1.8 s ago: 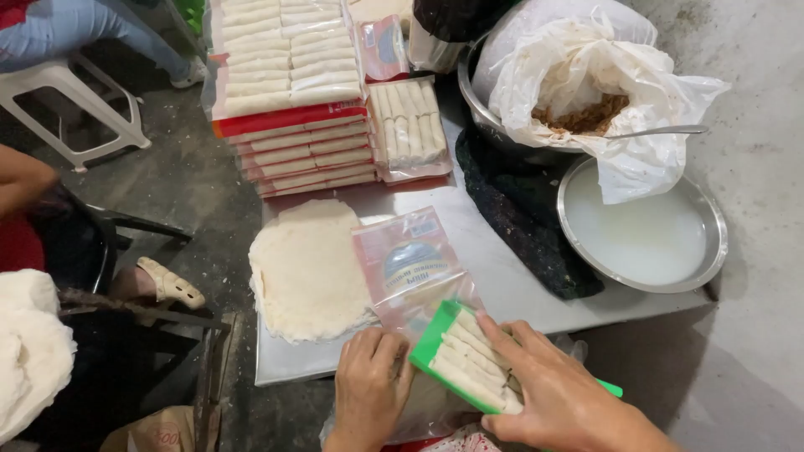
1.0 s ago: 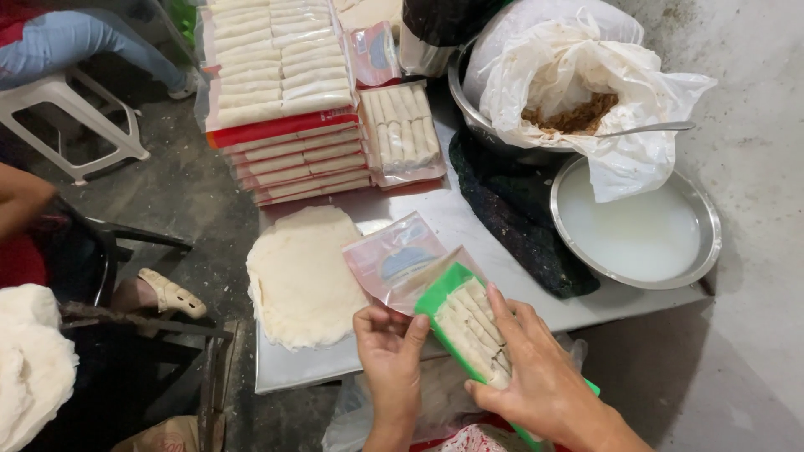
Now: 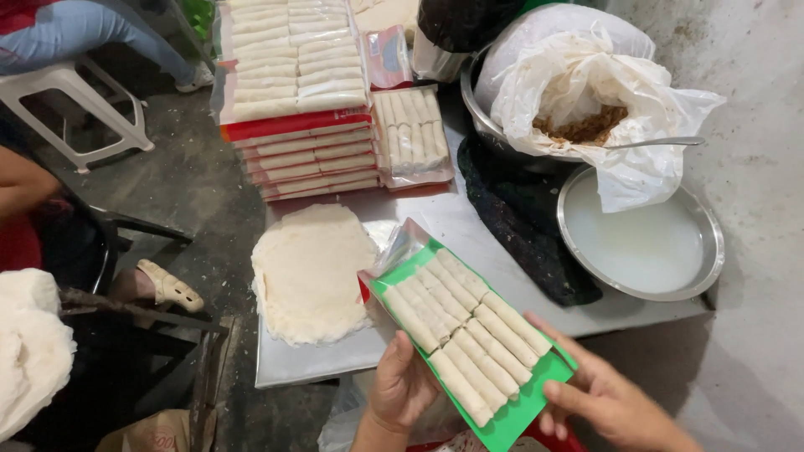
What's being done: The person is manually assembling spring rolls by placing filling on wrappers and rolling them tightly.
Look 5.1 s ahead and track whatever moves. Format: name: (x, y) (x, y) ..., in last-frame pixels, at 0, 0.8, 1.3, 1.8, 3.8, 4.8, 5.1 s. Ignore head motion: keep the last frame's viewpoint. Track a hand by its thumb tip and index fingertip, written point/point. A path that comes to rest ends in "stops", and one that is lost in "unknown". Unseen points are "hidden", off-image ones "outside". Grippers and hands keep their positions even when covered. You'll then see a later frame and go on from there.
green plastic sheet tray: (472, 339) (460, 292) (468, 292) (419, 194) (649, 160) (418, 267) (417, 271)
clear printed packaging bag: (425, 286) (444, 277) (447, 279) (443, 237) (436, 259) (339, 67) (377, 148)
batch of spring rolls: (465, 333) (455, 284) (453, 279) (445, 241) (436, 265) (343, 75) (380, 151)
left hand: (403, 331)/(436, 302) (438, 327)/(487, 308) (445, 323)/(458, 348) (422, 326)/(423, 307) (427, 218)/(431, 217) outside/(243, 9) (279, 93)/(286, 104)
right hand: (544, 389)/(531, 319) (511, 329)/(498, 302) (522, 335)/(501, 306) (439, 186)/(401, 192) (741, 148)/(712, 173) (481, 260)/(489, 218) (487, 267)/(496, 223)

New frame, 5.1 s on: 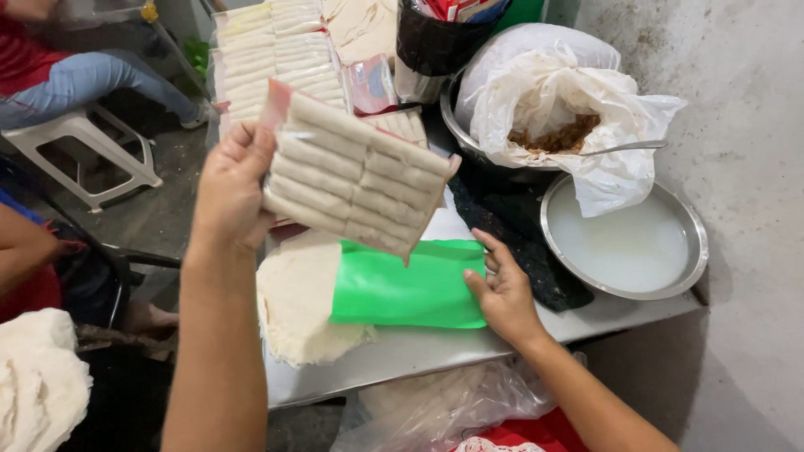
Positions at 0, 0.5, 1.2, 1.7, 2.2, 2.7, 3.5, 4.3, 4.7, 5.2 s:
green plastic sheet tray: (410, 285) (470, 179) (254, 99) stops
clear printed packaging bag: (354, 173) (326, 278) (360, 247) (397, 184) (389, 150) (383, 147) stops
batch of spring rolls: (357, 176) (330, 279) (367, 247) (396, 180) (388, 147) (383, 144) stops
stack of round wrappers: (305, 299) (305, 299) (305, 299) (305, 299) (305, 299) (290, 292) (296, 282) (306, 290) (309, 284) (343, 308)
left hand: (261, 131)/(269, 140) (258, 267)/(263, 271) (300, 265)/(310, 263) (390, 224)/(392, 221) (418, 210)/(402, 190) (267, 325)/(254, 304) (267, 302)/(249, 294) (319, 321)/(287, 275) (322, 311)/(271, 271) (314, 297)/(310, 271)
right hand: (475, 277)/(481, 233) (560, 184)/(559, 151) (438, 209)/(464, 168) (410, 166)/(413, 155) (408, 154)/(416, 124) (394, 188)/(387, 150) (323, 335)/(313, 330) (333, 298)/(339, 302) (337, 287)/(341, 292) (324, 307)/(332, 282)

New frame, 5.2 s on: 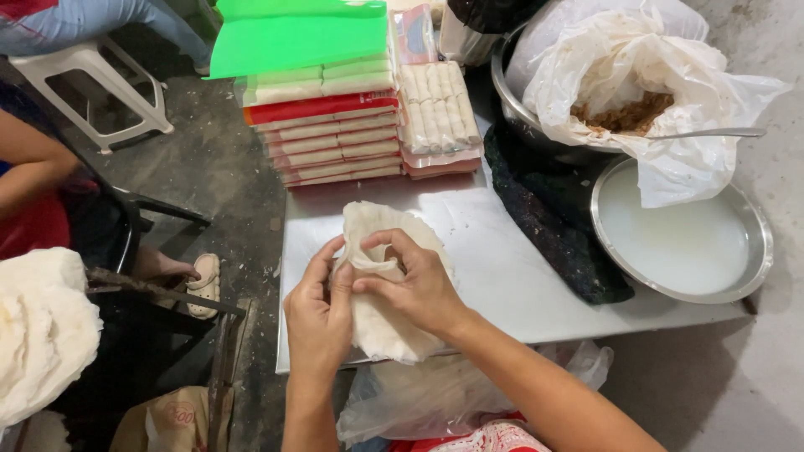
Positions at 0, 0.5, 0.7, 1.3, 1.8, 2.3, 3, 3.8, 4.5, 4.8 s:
stack of round wrappers: (393, 286) (391, 300) (367, 283) (344, 278) (315, 279) stops
thin round wrapper: hidden (405, 270) (407, 250) (498, 225) (444, 249) (446, 245) stops
left hand: (347, 267)/(342, 238) (359, 266)/(333, 222) (334, 280)/(312, 236) (287, 238)/(280, 229) (411, 313)/(400, 294) (411, 313)/(403, 302) (394, 305)/(394, 304) (369, 295)/(377, 303) (372, 301)/(372, 294) (273, 330)/(300, 344)
right hand: (355, 279)/(365, 253) (388, 242)/(378, 242) (431, 221)/(424, 223) (536, 168)/(529, 176) (440, 262)/(447, 266) (437, 276)/(436, 275) (438, 275)/(437, 274) (439, 274)/(438, 274) (439, 274)/(438, 273) (448, 267)/(443, 248)

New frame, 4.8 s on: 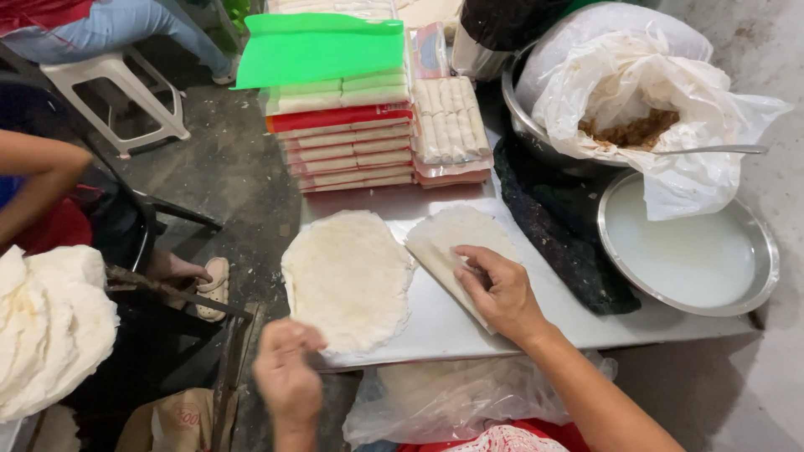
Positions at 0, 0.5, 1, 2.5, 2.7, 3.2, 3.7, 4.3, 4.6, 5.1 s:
thin round wrapper: (460, 251) (458, 256) (478, 261) (465, 261) (464, 262) (464, 265) (460, 262) (453, 269) (458, 269) (445, 286)
left hand: (290, 329)/(314, 344) (257, 345)/(247, 325) (405, 283)/(400, 271) (413, 278)/(404, 259) (409, 281)/(402, 257) (408, 279)/(404, 263) (431, 311)/(405, 257) (419, 308)/(403, 257) (418, 309)/(404, 263) (409, 296)/(409, 273)
right hand: (459, 274)/(454, 256) (439, 270)/(429, 260) (411, 260)/(416, 261) (434, 309)/(433, 285) (435, 297)/(433, 288) (441, 332)/(447, 324) (454, 311)/(447, 307) (467, 296)/(451, 279) (466, 287)/(445, 276) (458, 292)/(449, 281)

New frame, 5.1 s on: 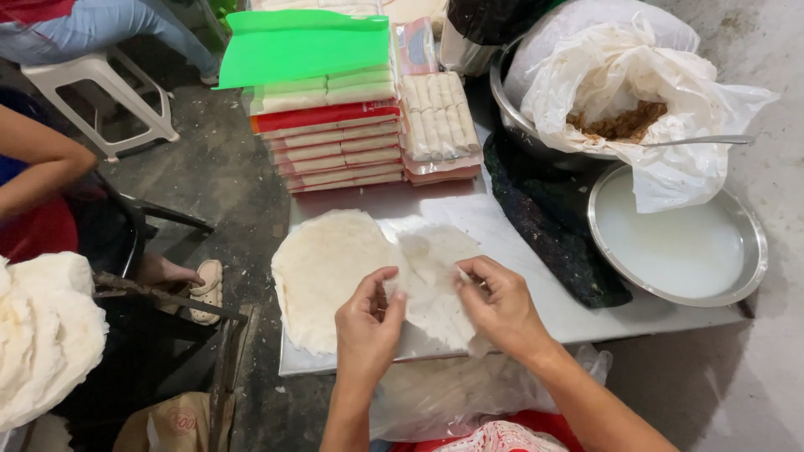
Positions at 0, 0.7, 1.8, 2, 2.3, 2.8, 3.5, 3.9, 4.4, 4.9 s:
thin round wrapper: (437, 282) (454, 312) (441, 319) (441, 315) (479, 283) (500, 242) (474, 284) stops
thin round wrapper: hidden hidden hidden (416, 318) (371, 296) (332, 220) (340, 277) stops
left hand: (401, 293)/(400, 270) (413, 297)/(411, 267) (404, 282)/(418, 267) (393, 274)/(406, 268) (328, 262)/(344, 264) (278, 199)/(297, 186) (508, 359)/(489, 325) (488, 356)/(489, 348) (479, 341)/(478, 347) (470, 339)/(475, 352)
right hand: (449, 287)/(441, 277) (460, 288)/(450, 288) (434, 282)/(441, 273) (452, 268)/(443, 269) (506, 246)/(498, 251) (526, 219)/(516, 195) (557, 302)/(551, 294) (516, 310)/(516, 308) (603, 268)/(616, 247) (442, 286)/(459, 239)

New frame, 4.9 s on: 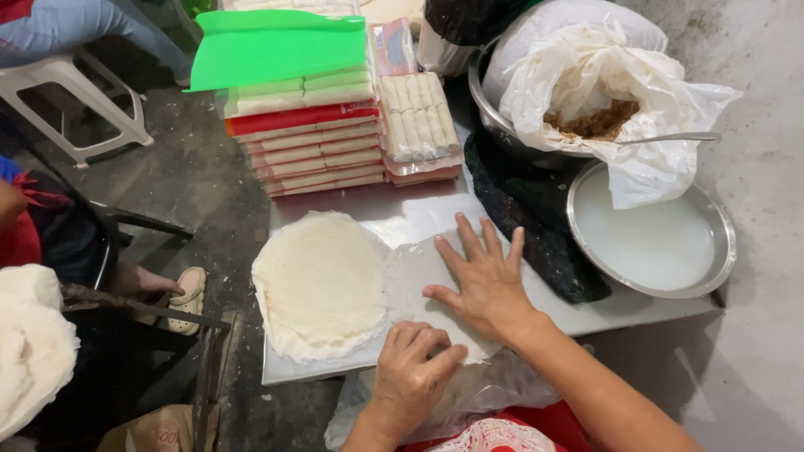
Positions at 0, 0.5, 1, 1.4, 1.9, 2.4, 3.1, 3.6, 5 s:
metal fork: (666, 138) (666, 138) (666, 138) (652, 117) (619, 112) (637, 118) (501, 317) (480, 325) (494, 320)
left hand: (454, 343)/(459, 356) (451, 344)/(456, 356) (454, 346)/(457, 356) (456, 347)/(458, 356) (456, 349)/(458, 354) (455, 349)/(459, 354) (457, 333)/(454, 335) (450, 353)/(445, 355) (448, 351)/(445, 356)
right hand: (425, 289)/(441, 242) (437, 282)/(452, 234) (485, 266)/(483, 240) (682, 112)/(666, 121) (658, 107)/(650, 130) (667, 112)/(662, 120) (544, 321)/(506, 312) (529, 327)/(494, 320) (546, 322)/(510, 315)

